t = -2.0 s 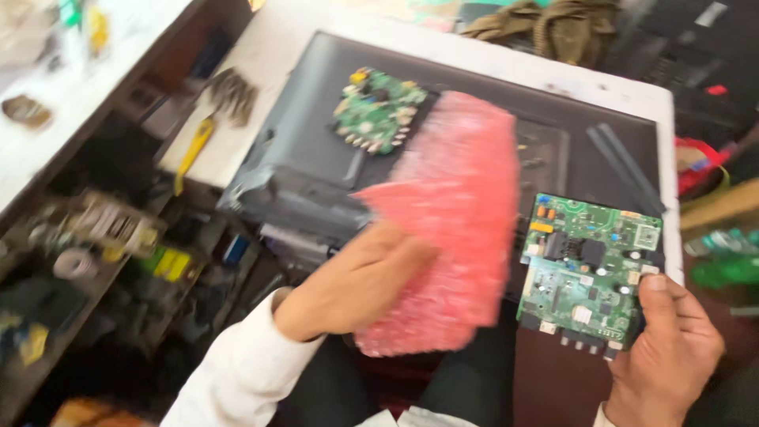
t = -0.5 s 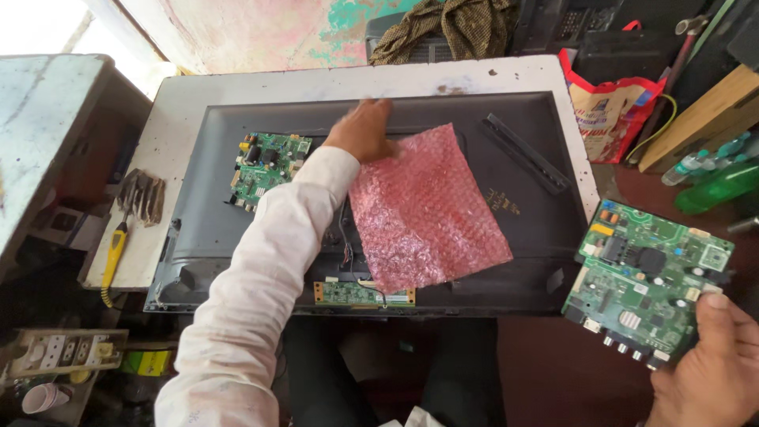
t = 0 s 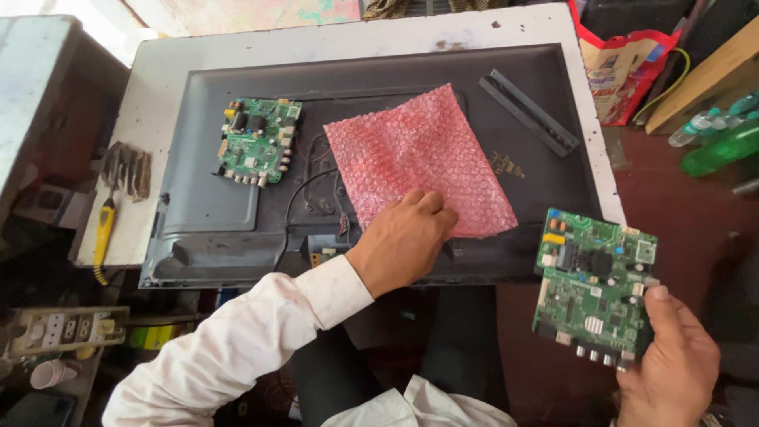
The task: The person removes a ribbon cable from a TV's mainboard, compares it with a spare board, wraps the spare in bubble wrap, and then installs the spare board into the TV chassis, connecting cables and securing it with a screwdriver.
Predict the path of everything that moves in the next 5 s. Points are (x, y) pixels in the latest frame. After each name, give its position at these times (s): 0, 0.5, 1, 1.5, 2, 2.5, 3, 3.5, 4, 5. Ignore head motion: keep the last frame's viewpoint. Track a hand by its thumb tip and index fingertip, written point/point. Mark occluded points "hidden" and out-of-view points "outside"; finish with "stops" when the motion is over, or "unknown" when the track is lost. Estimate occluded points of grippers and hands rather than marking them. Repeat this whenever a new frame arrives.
pink bubble wrap bag: (417, 164) (421, 158) (416, 170) (405, 165) (400, 163) (411, 174) (402, 173) (395, 174) (408, 183) (348, 221)
green circuit board: (595, 288) (492, 248) (491, 295) (482, 295) (482, 273) (470, 260) (465, 227) (433, 194) hidden hidden
left hand: (445, 242)/(444, 229) (458, 221)/(477, 188) (422, 234)/(448, 199) (415, 239)/(455, 208) (391, 235)/(467, 197) (430, 283)/(500, 235) (420, 267)/(473, 208) (439, 261)/(479, 206) (441, 276)/(471, 254) (288, 231)/(289, 192)
right hand: (658, 292)/(642, 292) (477, 234)/(469, 240) (533, 259)/(516, 261) (519, 251)/(502, 253) (516, 229)/(501, 233) (509, 215)/(494, 212) (480, 257)/(478, 232) (477, 225)/(466, 221) (446, 229)/(445, 230) (400, 238)/(394, 233)

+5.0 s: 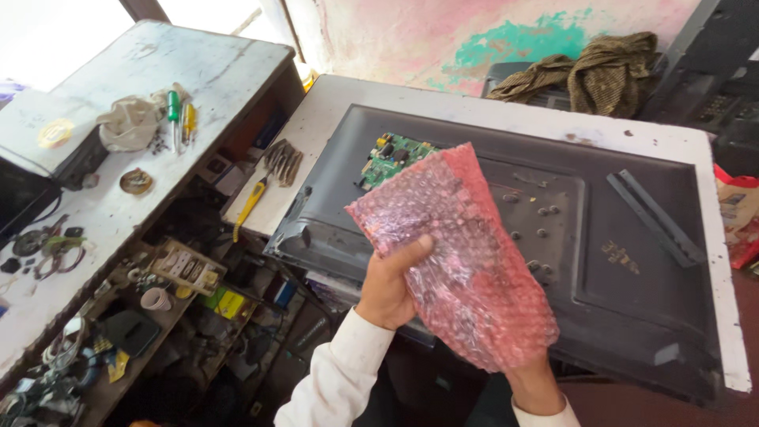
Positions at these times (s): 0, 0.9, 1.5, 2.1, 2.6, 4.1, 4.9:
pink bubble wrap bag: (457, 255) outside (140, 387) outside (170, 400) hidden hidden
left hand: (424, 242)/(429, 213) outside/(214, 426) outside outside outside outside outside
right hand: (489, 289)/(483, 283) (308, 367)/(295, 350) (166, 402)/(158, 368) (208, 401)/(196, 405) (177, 385)/(169, 381) outside outside/(138, 420)

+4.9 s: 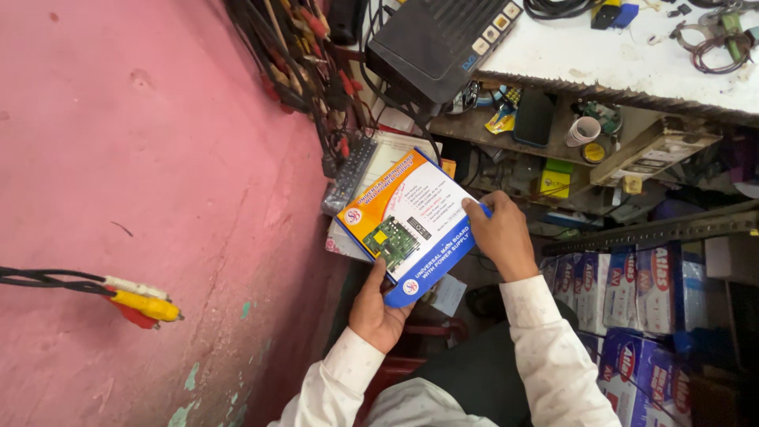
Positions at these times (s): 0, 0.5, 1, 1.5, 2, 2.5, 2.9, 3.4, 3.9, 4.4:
left hand: (379, 259)/(399, 256) (389, 276)/(400, 280) (395, 279)/(394, 284) (391, 276)/(396, 278) (384, 276)/(388, 277) (387, 292)/(395, 286) (397, 293)/(397, 285) (405, 292)/(407, 293) (410, 295)/(413, 287) (403, 286)/(372, 265)
right hand: (467, 200)/(483, 206) (489, 209)/(490, 208) (495, 222)/(486, 215) (497, 224)/(491, 221) (494, 236)/(487, 228) (494, 229)/(485, 227) (497, 222)/(490, 228) (498, 217)/(492, 227) (499, 214)/(494, 225) (490, 227)/(483, 221)

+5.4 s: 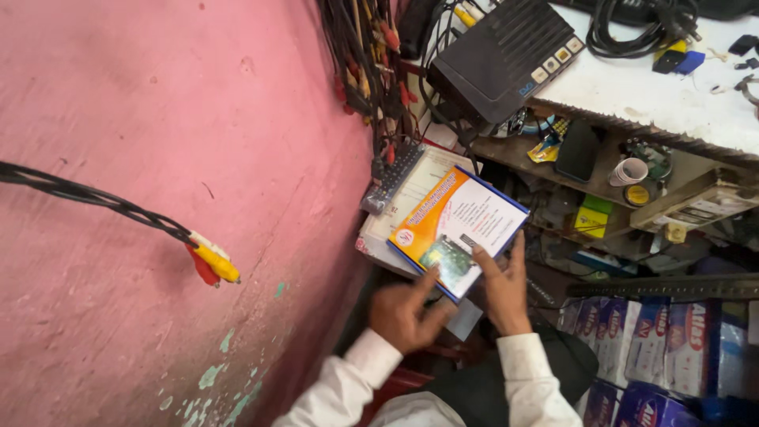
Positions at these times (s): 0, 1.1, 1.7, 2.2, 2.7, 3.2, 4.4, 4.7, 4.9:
blue, white and orange mainboard box: (458, 231) (416, 197) (417, 178) (418, 182) (418, 182) hidden hidden hidden hidden
flat white printed box: (409, 199) (409, 199) (403, 233) (398, 239) (398, 239) hidden hidden hidden hidden
left hand: (446, 296)/(433, 255) (380, 248)/(353, 238) (385, 209)/(386, 200) (351, 245)/(359, 243) (378, 260)/(378, 253) outside/(620, 417) outside outside outside
right hand: (478, 253)/(515, 230) (458, 251)/(468, 235) (445, 229)/(443, 211) (451, 267)/(464, 254) (462, 279)/(480, 265) outside outside outside outside

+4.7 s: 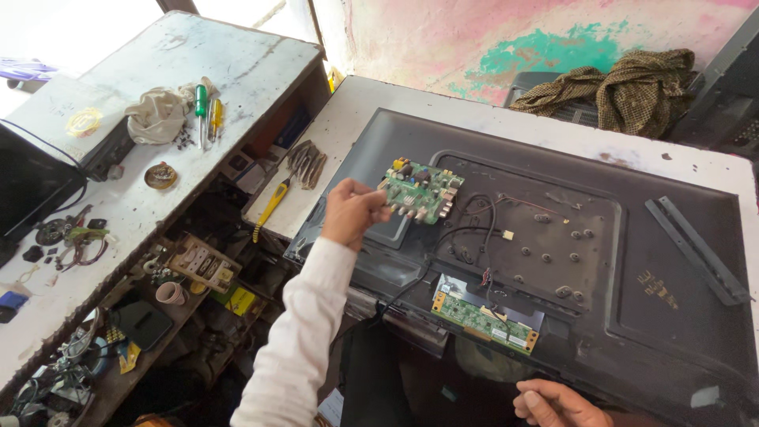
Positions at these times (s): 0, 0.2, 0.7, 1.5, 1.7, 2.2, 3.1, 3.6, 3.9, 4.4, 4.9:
green circuit board: (420, 191) (434, 211) (505, 264) (611, 230) (549, 187) (565, 244) (612, 248) (616, 299) (616, 295) (577, 254) (566, 251)
thin red and black wire with connector: (528, 203) (528, 203) (528, 203) (528, 203) (528, 203) (528, 203) (528, 203) (542, 202) (525, 186) (564, 155) (586, 200)
left hand: (382, 193)/(371, 191) (381, 220)/(373, 215) (463, 288)/(450, 276) (568, 272)/(550, 255) (510, 208)/(493, 201) (532, 266)/(517, 257) (509, 218)/(515, 211) (515, 199)/(521, 194) (509, 196)/(514, 181) (538, 169)/(552, 162) (578, 204)/(591, 199)
right hand: (533, 394)/(525, 385) (541, 379)/(536, 365) (537, 312)/(534, 297) (651, 295)/(643, 285) (679, 292)/(662, 283) (605, 286)/(607, 274) (673, 284)/(664, 276) (692, 324)/(666, 311) (692, 323)/(671, 310) (629, 281)/(627, 271) (604, 278)/(606, 268)

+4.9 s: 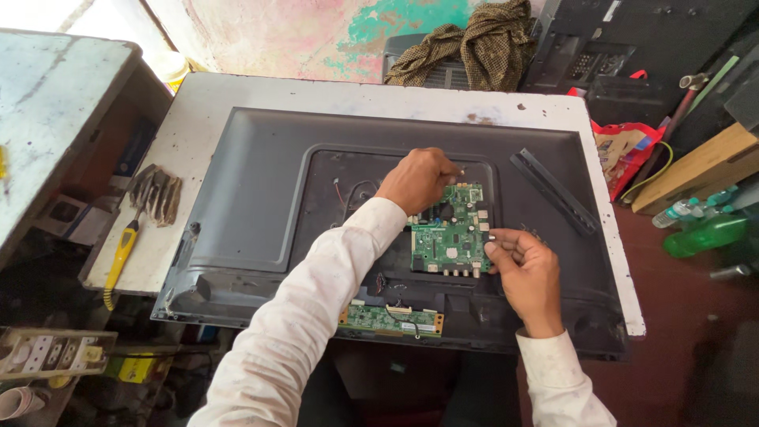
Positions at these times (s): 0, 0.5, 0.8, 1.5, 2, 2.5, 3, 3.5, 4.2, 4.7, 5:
thin red and black wire with connector: (458, 172) (459, 178) (458, 178) (463, 179) (456, 180) (441, 179) (425, 178) stops
black power cord with white connector: hidden hidden hidden hidden hidden hidden (406, 257) (390, 238) (388, 238) (396, 231) (400, 235)
left hand: (452, 177)/(462, 170) (452, 176)/(459, 175) (452, 180)/(457, 181) (446, 187)/(466, 186) (442, 193)/(468, 187) (433, 189)/(466, 164) (394, 233)/(395, 222) (396, 216)/(391, 215) (391, 215)/(396, 211) stops

